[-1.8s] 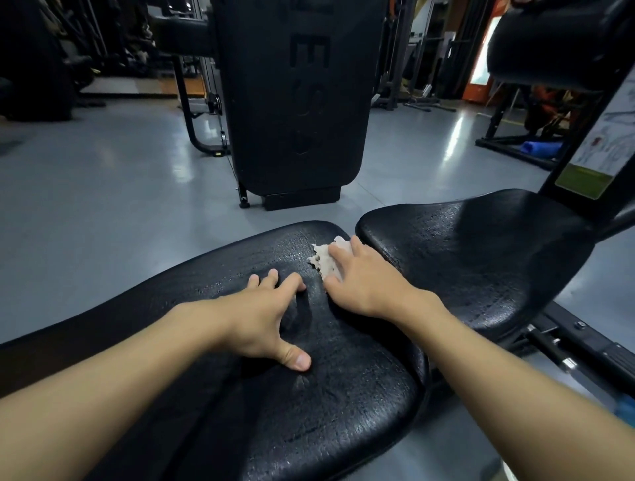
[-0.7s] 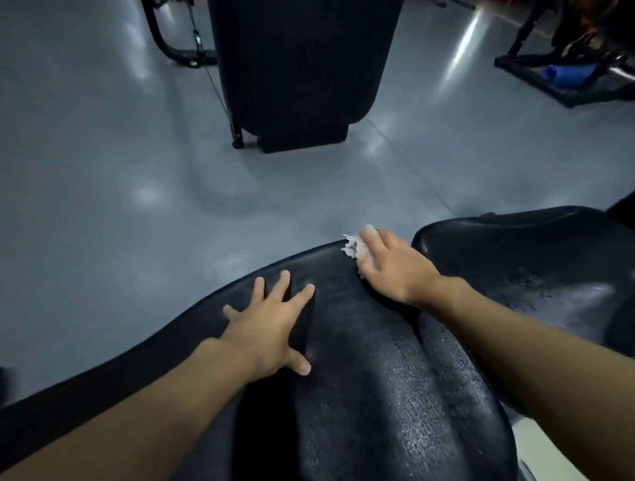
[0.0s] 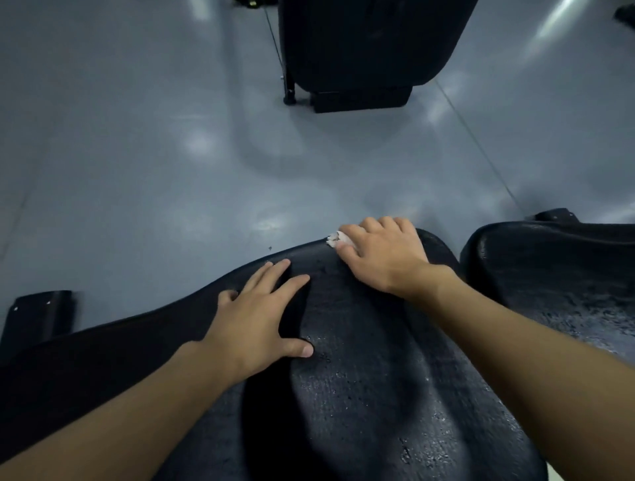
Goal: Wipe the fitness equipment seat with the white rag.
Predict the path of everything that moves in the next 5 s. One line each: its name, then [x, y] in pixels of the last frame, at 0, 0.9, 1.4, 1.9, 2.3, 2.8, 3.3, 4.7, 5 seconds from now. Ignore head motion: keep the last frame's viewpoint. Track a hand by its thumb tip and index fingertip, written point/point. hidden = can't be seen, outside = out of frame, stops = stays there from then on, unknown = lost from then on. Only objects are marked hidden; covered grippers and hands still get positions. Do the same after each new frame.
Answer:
white rag: [339, 239] [398, 224] [315, 244] [310, 242] [181, 301] [123, 321] [26, 352] [383, 228] [393, 225]
left hand: [315, 349]/[309, 268] [267, 356]/[260, 285] [268, 354]/[259, 283] [221, 370]/[215, 295] [161, 398]/[155, 322] [73, 438]/[71, 360] [40, 452]/[31, 388] [365, 345]/[336, 259] [311, 357]/[303, 279]
right hand: [344, 237]/[344, 229] [403, 222]/[409, 234] [308, 242]/[323, 240] [311, 241]/[318, 243] [179, 300]/[198, 295] [117, 326]/[144, 322] [22, 355]/[49, 340] [385, 233]/[397, 233] [392, 228]/[402, 232]

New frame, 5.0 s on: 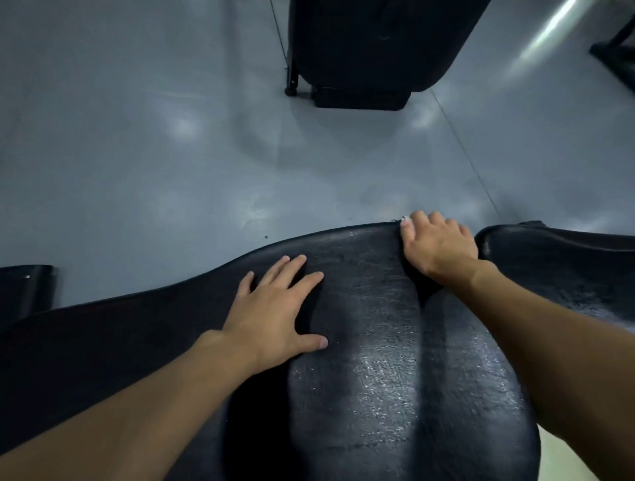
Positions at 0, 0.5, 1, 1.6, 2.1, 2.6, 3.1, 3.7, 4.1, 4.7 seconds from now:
white rag: [406, 220] [227, 268] [19, 323] outside outside outside outside outside outside [44, 351]
left hand: [330, 338]/[323, 265] [168, 376]/[166, 299] outside outside outside outside outside outside outside outside
right hand: [406, 222]/[412, 227] [206, 263]/[226, 263] [3, 330]/[41, 317] outside outside outside outside outside outside [42, 378]/[32, 339]

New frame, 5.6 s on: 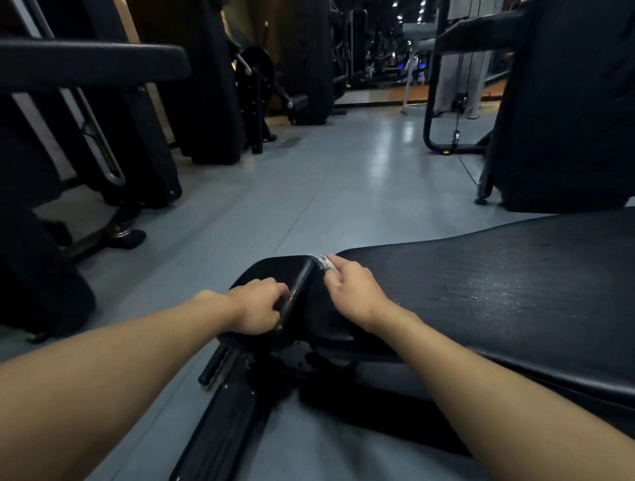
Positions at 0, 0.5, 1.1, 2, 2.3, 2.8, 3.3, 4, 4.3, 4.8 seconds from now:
white rag: [326, 264] [266, 290] [280, 269] [249, 306] [258, 302] [279, 264] [240, 305] [266, 269] [235, 300] [240, 295]
left hand: [272, 313]/[287, 301] [239, 280]/[254, 278] [247, 287]/[267, 274] [244, 290]/[263, 276] [235, 294]/[257, 280] [233, 299]/[253, 280] [228, 302]/[249, 281] [233, 304]/[243, 278] [223, 318]/[237, 275] [223, 320]/[238, 281]
right hand: [332, 271]/[321, 275] [257, 295]/[265, 276] [275, 269]/[286, 256] [237, 310]/[257, 288] [247, 301]/[265, 283] [276, 264]/[286, 251] [230, 308]/[249, 288] [259, 270]/[271, 256] [223, 304]/[246, 284] [229, 297]/[246, 277]

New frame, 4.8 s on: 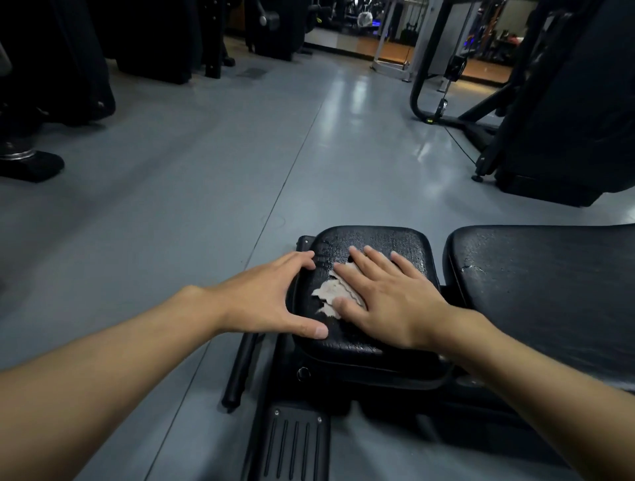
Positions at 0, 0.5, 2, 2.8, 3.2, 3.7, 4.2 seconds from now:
white rag: [337, 289] [322, 239] [307, 301] [307, 245] [365, 237] [352, 238] [315, 259]
left hand: [327, 334]/[320, 262] [328, 333]/[318, 259] [314, 359]/[297, 243] [327, 356]/[319, 264] [327, 359]/[319, 266] [326, 359]/[318, 265] [326, 357]/[309, 279]
right hand: [334, 294]/[333, 256] [321, 240]/[325, 219] [304, 315]/[298, 270] [309, 242]/[313, 222] [360, 239]/[369, 218] [351, 238]/[356, 215] [316, 260]/[315, 236]

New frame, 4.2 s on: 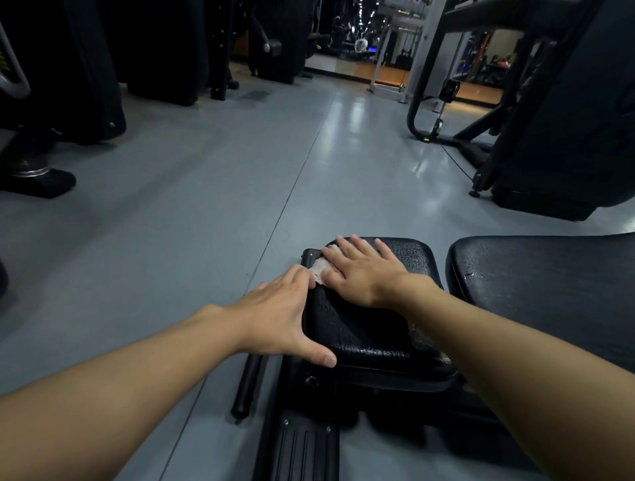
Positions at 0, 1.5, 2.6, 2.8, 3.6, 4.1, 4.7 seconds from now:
white rag: [323, 268] [377, 290] [408, 312] [405, 289] [410, 278] [411, 266] [411, 255]
left hand: [338, 360]/[319, 286] [340, 362]/[325, 278] [378, 320]/[374, 284] [381, 323]/[374, 291] [380, 326]/[378, 272] stops
right hand: [325, 269]/[323, 246] [380, 289]/[389, 257] [418, 330]/[414, 295] [409, 301]/[416, 269] [407, 277]/[423, 254] [419, 261]/[428, 247] [407, 257]/[430, 241]

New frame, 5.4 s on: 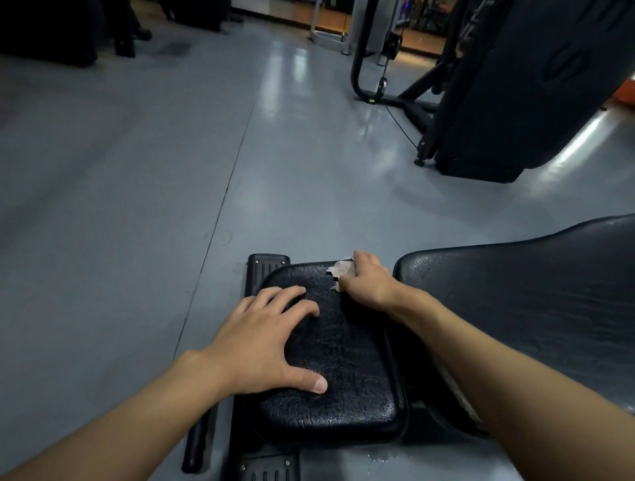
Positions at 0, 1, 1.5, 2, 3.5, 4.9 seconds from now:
white rag: [342, 272] [281, 281] [283, 281] [276, 297] [260, 364] [278, 339]
left hand: [328, 387]/[321, 307] [319, 381]/[289, 326] [290, 367]/[272, 331] [257, 287]/[264, 264] [291, 363]/[274, 322] [290, 350]/[261, 307]
right hand: [344, 277]/[349, 266] [271, 287]/[275, 264] [287, 276]/[282, 261] [291, 286]/[281, 245] [313, 295]/[312, 256] [327, 290]/[326, 259]

